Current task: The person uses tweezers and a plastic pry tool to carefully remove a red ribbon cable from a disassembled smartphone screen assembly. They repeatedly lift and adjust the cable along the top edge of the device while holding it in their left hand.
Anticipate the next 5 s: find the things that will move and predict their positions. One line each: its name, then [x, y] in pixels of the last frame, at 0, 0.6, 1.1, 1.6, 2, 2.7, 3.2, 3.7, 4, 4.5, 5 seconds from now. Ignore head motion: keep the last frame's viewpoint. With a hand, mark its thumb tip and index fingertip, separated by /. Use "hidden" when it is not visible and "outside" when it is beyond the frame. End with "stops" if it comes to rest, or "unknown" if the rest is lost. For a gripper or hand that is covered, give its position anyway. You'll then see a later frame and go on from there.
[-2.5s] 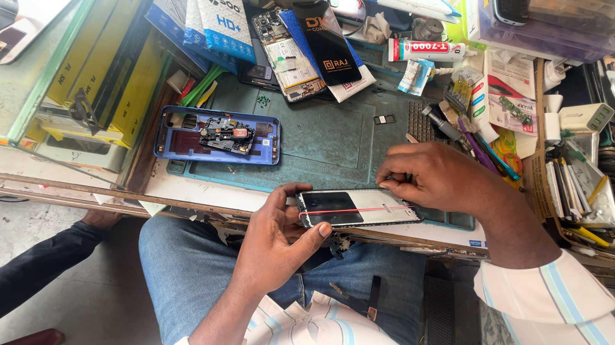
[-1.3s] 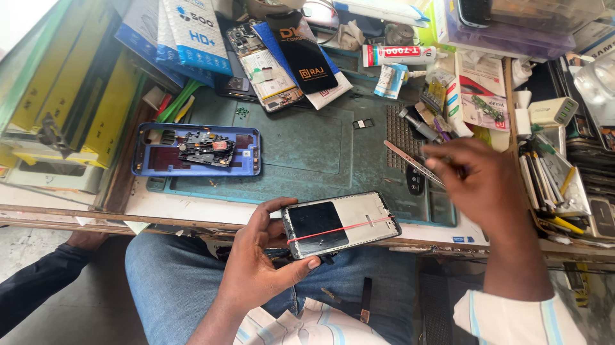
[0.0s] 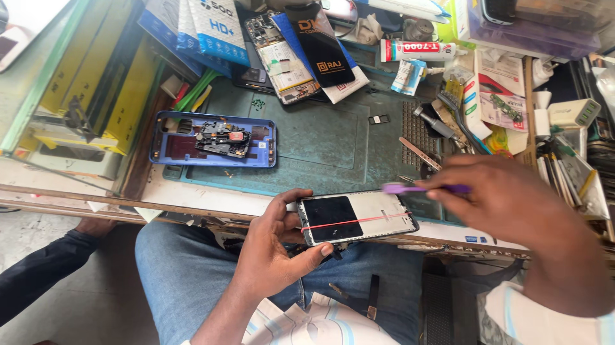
phone screen assembly with red cable: [357, 217] [359, 231] [353, 238] [347, 282] [338, 287] [330, 291] [329, 291] [328, 281] [326, 303] [312, 302] [311, 305]
metal tweezers: [423, 156] [423, 156] [423, 156] [423, 156] [423, 156] [423, 156] [423, 156] [430, 173] [444, 194] [339, 264] [326, 271]
purple toothbrush: [432, 189] [461, 167] [445, 195] stops
left hand: [329, 248]/[309, 193] [337, 264]/[314, 202] [329, 275]/[309, 205] [282, 282]/[310, 220] [279, 271]/[309, 216] [266, 257]/[305, 226] [265, 263]/[303, 226] [267, 262]/[292, 209] [258, 261]/[307, 225] [246, 284]/[286, 230] [248, 279]/[288, 230]
right hand: [430, 199]/[428, 185] [458, 175]/[467, 166] [410, 185]/[414, 178] [406, 193]/[414, 186] [406, 192]/[415, 184] [397, 186]/[404, 175] [400, 182]/[409, 172] [438, 182]/[443, 161] [452, 181]/[455, 161] [338, 254]/[340, 238] [328, 255]/[328, 241]

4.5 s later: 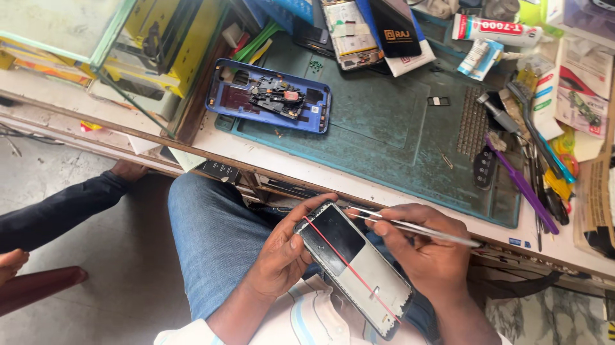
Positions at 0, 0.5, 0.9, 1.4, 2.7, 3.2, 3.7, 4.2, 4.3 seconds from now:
phone screen assembly with red cable: [354, 268] [351, 272] [352, 272] [352, 273] [362, 285] [361, 286] [363, 245] [411, 195] [410, 188]
metal tweezers: [415, 228] [404, 232] [403, 235] [398, 239] [397, 252] [399, 253] [455, 241] [508, 158] [508, 148]
left hand: [296, 237]/[331, 196] [296, 233]/[332, 197] [297, 233]/[331, 197] [300, 236]/[335, 202] [316, 258]/[351, 216] [320, 260]/[349, 216] [313, 255]/[329, 186] [370, 225]/[353, 153] [371, 222]/[352, 149]
right hand: [381, 229]/[386, 214] [371, 228]/[373, 214] [372, 231]/[373, 220] [366, 229]/[367, 217] [364, 235]/[367, 224] [365, 239]/[368, 228] [416, 226]/[412, 201] [452, 149]/[443, 136] [452, 141]/[442, 129]

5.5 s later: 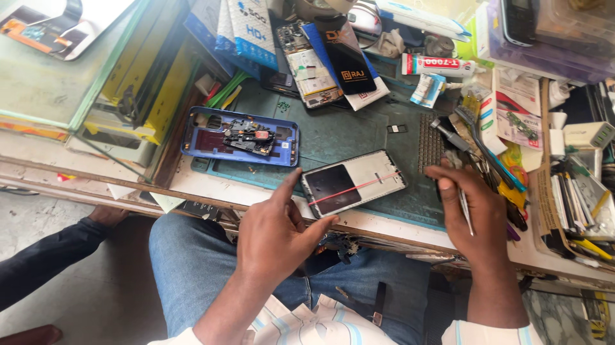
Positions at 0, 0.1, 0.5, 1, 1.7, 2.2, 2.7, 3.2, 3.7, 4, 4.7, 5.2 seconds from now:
metal tweezers: [464, 203] [462, 194] [383, 187] [369, 187] [370, 194] [379, 187] [383, 187] [387, 185] [361, 195] [361, 196] [360, 192] [376, 187]
left hand: [332, 221]/[295, 170] [338, 226]/[297, 170] [339, 237]/[299, 177] [342, 235]/[304, 181] [344, 233]/[308, 181] [343, 233]/[308, 179] [344, 234]/[309, 178] [343, 233]/[308, 179] [338, 234]/[304, 180] [338, 234]/[306, 179] [339, 233]/[302, 184] [340, 230]/[308, 178]
right hand: [439, 180]/[433, 169] [443, 175]/[442, 159] [350, 183]/[349, 162] [337, 182]/[335, 172] [336, 187]/[336, 176] [343, 178]/[344, 171] [348, 173]/[350, 166] [353, 171]/[354, 164] [327, 193]/[326, 180] [326, 193]/[325, 184] [324, 189]/[325, 179] [341, 178]/[345, 172]

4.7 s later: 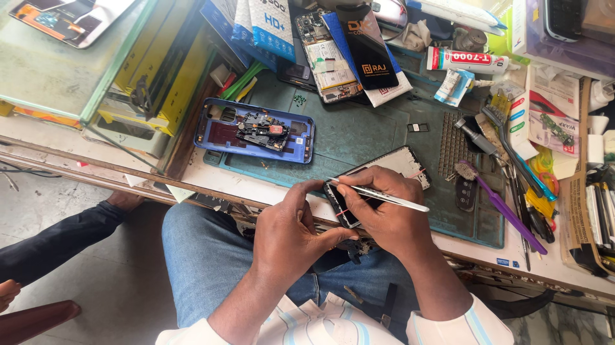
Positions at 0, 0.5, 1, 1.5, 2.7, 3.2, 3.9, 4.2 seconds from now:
metal tweezers: [380, 196] [396, 191] [377, 199] [387, 205] stops
right hand: [341, 191]/[343, 180] [360, 180]/[364, 174] [345, 189]/[349, 181] [354, 191]/[357, 181] stops

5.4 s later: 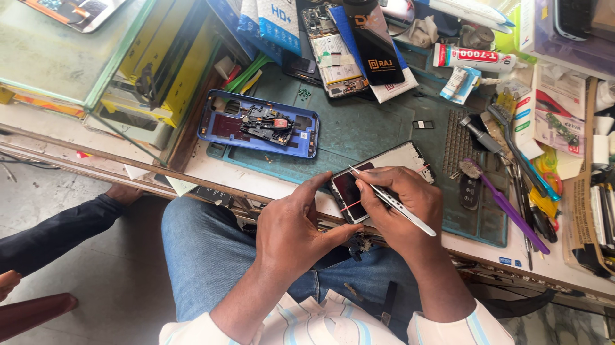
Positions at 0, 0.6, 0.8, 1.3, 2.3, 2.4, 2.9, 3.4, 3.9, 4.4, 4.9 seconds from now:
metal tweezers: [392, 201] [476, 204] [513, 175] [453, 207] stops
small thin pry blade: hidden hidden hidden hidden hidden hidden [359, 179] [347, 176] [335, 181] stops
right hand: [360, 183]/[365, 174] [436, 176]/[427, 179] [476, 162]/[480, 181] [470, 190]/[480, 183] [458, 166]/[461, 157] [458, 158]/[461, 147] [378, 178]/[380, 169] [359, 185]/[358, 168] [344, 185]/[348, 180] stops

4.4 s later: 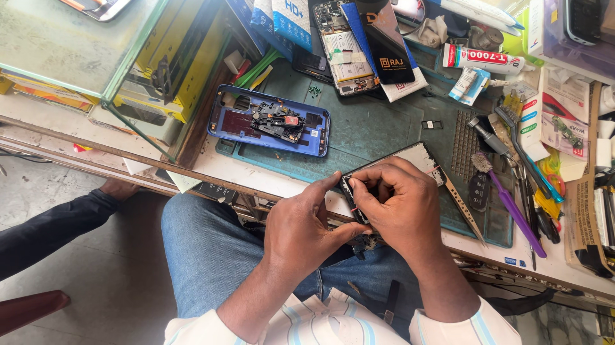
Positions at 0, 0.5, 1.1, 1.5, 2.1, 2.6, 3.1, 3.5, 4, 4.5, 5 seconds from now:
small thin pry blade: [346, 178] [346, 178] [345, 177] [362, 170] [374, 165] [348, 178] [342, 182] [345, 180] [358, 174] [402, 155] [425, 146]
right hand: [354, 182]/[358, 177] [354, 183]/[357, 178] [353, 182]/[360, 181] [366, 174]/[373, 177] [377, 171]/[383, 173] [355, 182]/[361, 181] [349, 187]/[352, 185] [352, 185]/[357, 184] [364, 178]/[368, 179] [404, 160]/[408, 161] [427, 151]/[432, 151]

